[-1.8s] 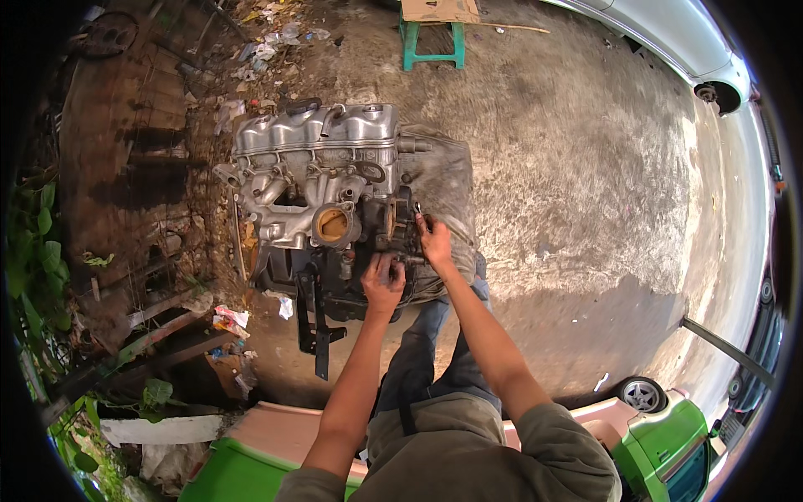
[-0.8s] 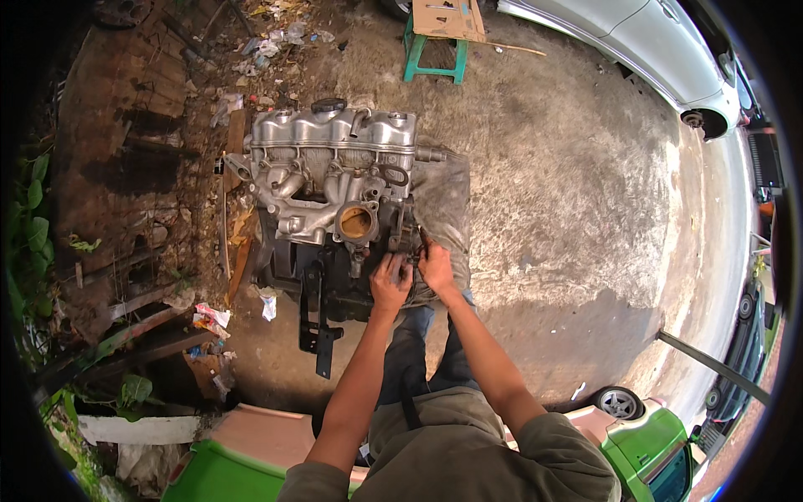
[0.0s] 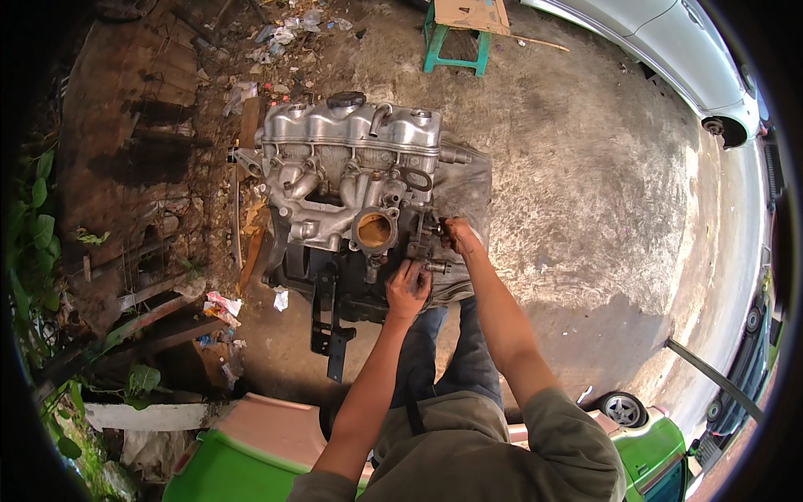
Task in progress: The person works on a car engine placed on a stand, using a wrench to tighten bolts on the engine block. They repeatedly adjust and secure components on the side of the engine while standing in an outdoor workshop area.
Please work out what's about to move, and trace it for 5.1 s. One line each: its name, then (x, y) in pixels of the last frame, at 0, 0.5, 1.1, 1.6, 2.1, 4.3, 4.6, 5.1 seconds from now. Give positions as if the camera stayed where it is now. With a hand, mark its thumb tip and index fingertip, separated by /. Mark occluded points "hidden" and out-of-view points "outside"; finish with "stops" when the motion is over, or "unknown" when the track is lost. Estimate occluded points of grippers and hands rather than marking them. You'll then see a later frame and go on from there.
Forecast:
metal wrench: (443, 228) (464, 228) (450, 247) (447, 245) (441, 232) (457, 232) (458, 237) (444, 252)
right hand: (440, 218)/(444, 223) (469, 213)/(464, 220) (450, 248)/(451, 239) (445, 241)/(448, 234) (441, 230)/(445, 222) (457, 224)/(456, 230) (465, 237)/(462, 234) (442, 264)/(444, 246)

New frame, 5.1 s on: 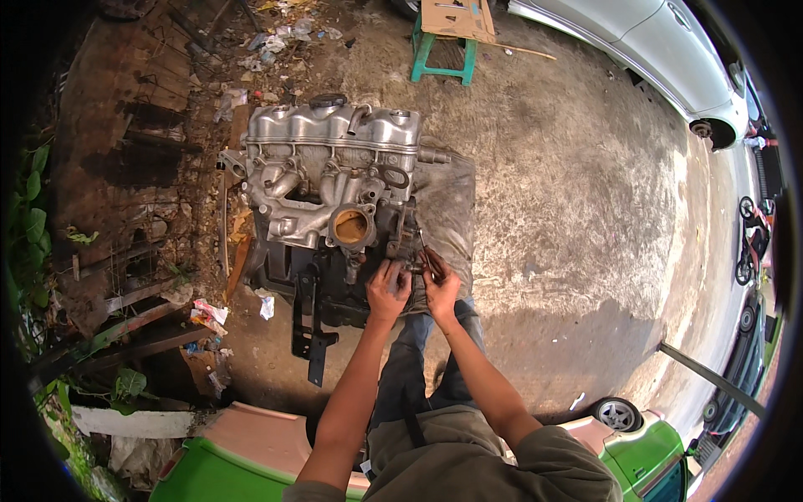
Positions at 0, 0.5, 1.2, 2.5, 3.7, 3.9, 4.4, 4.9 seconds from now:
metal wrench: (427, 256) (424, 259) (424, 255) (444, 235) (423, 253) (424, 254) (426, 253) (434, 244)
right hand: (425, 268)/(427, 250) (424, 274)/(422, 256) (425, 279)/(424, 261) (451, 231)/(451, 232) (424, 269)/(424, 266) (426, 270)/(425, 268) (428, 271)/(427, 269) (430, 241)/(434, 237)

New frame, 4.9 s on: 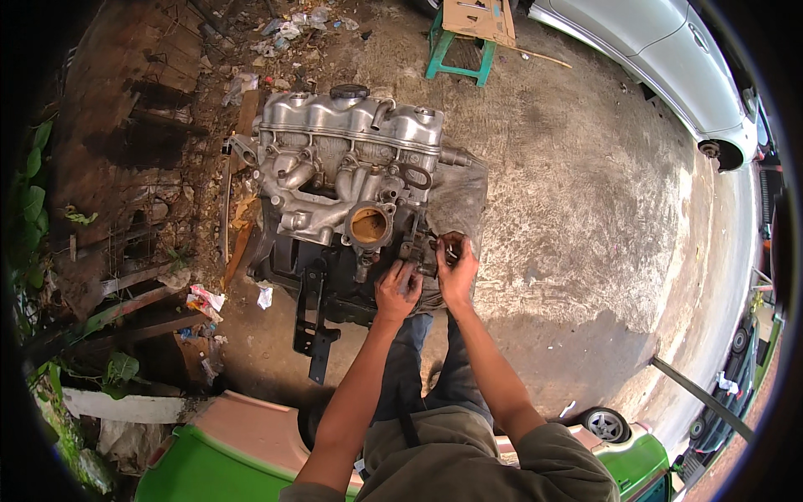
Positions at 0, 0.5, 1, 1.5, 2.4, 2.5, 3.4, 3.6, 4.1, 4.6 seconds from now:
metal wrench: (444, 246) (438, 238) (456, 238) (437, 247) (443, 236) (442, 210) (444, 248) (438, 248) (433, 251) (446, 223)
right hand: (440, 243)/(445, 238) (436, 229)/(441, 230) (462, 231)/(462, 230) (450, 261)/(448, 245) (441, 239)/(443, 223) (441, 210)/(442, 202) (451, 254)/(453, 253) (440, 258)/(443, 258) (433, 269)/(433, 265) (443, 223)/(449, 219)

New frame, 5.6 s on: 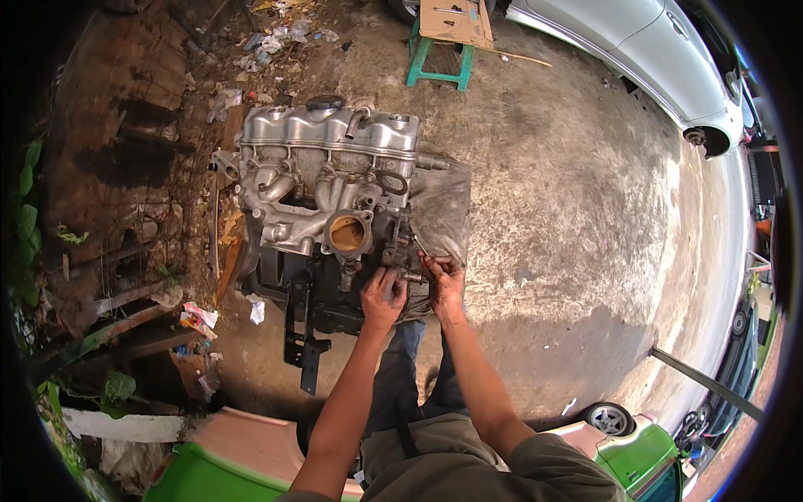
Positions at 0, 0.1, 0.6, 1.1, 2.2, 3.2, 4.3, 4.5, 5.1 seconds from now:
metal wrench: (425, 254) (424, 253) (418, 259) (426, 247) (426, 246) (420, 257) (426, 248) (446, 237) (426, 252)
left hand: (395, 277)/(397, 271) (394, 277)/(397, 271) (395, 278)/(398, 272) (394, 277)/(397, 279) (397, 269)/(397, 266) (394, 272)/(396, 268) (331, 257)/(321, 252) (330, 257)/(321, 251) (333, 255)/(326, 247)
right hand: (430, 260)/(436, 261) (426, 261)/(432, 261) (420, 272)/(420, 264) (423, 255)/(429, 242) (430, 251)/(436, 255) (418, 262)/(417, 246) (425, 238)/(428, 238) (447, 227)/(444, 231) (431, 253)/(424, 247)

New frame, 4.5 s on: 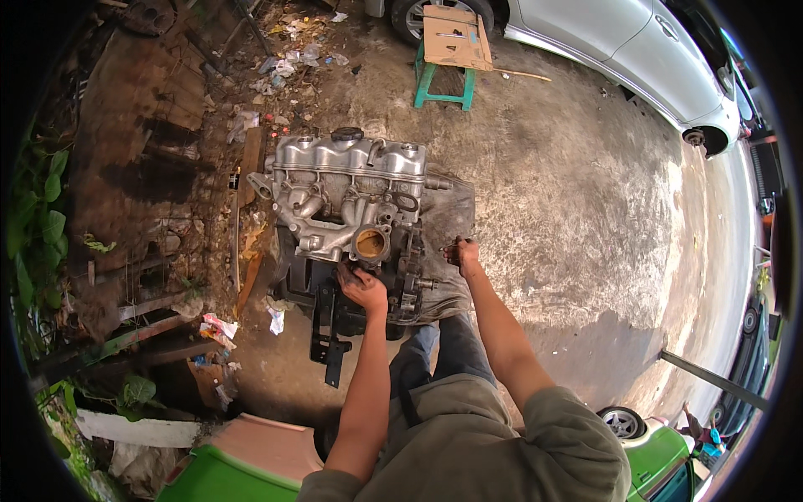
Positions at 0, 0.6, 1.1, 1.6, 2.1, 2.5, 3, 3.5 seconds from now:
metal wrench: (454, 248) (436, 261) (427, 267) (428, 267) (426, 265) (427, 265) (427, 265) (435, 231)
right hand: (454, 240)/(452, 243) (440, 262)/(434, 258) (425, 282)/(430, 263) (426, 285)/(432, 267) (427, 287)/(432, 265) (427, 287)/(432, 262) (424, 288)/(433, 263) (436, 229)/(439, 222)

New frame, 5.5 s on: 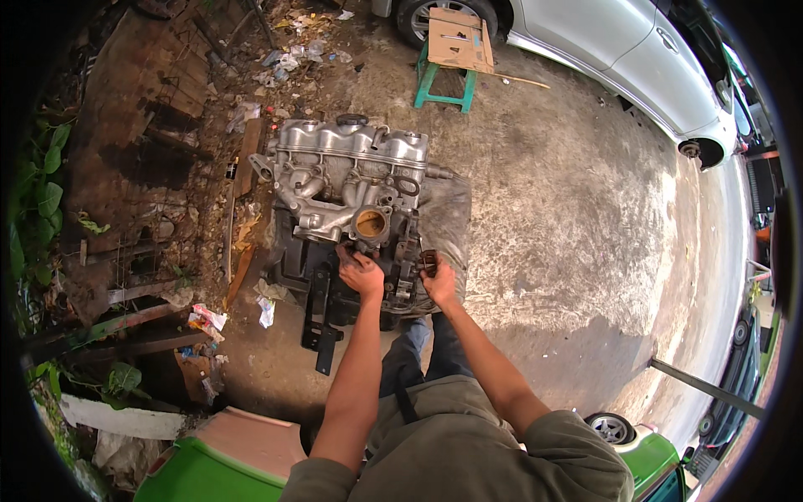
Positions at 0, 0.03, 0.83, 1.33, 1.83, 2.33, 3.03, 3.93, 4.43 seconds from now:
metal wrench: (425, 259) (425, 258) (430, 250) (451, 231) (429, 247) (428, 247) (426, 263) (430, 222) (441, 243)
right hand: (424, 271)/(426, 258) (423, 269)/(425, 255) (426, 239)/(427, 242) (454, 230)/(452, 231) (435, 247)/(433, 244) (431, 256)/(432, 251) (423, 268)/(423, 257) (430, 218)/(429, 215) (447, 236)/(448, 236)

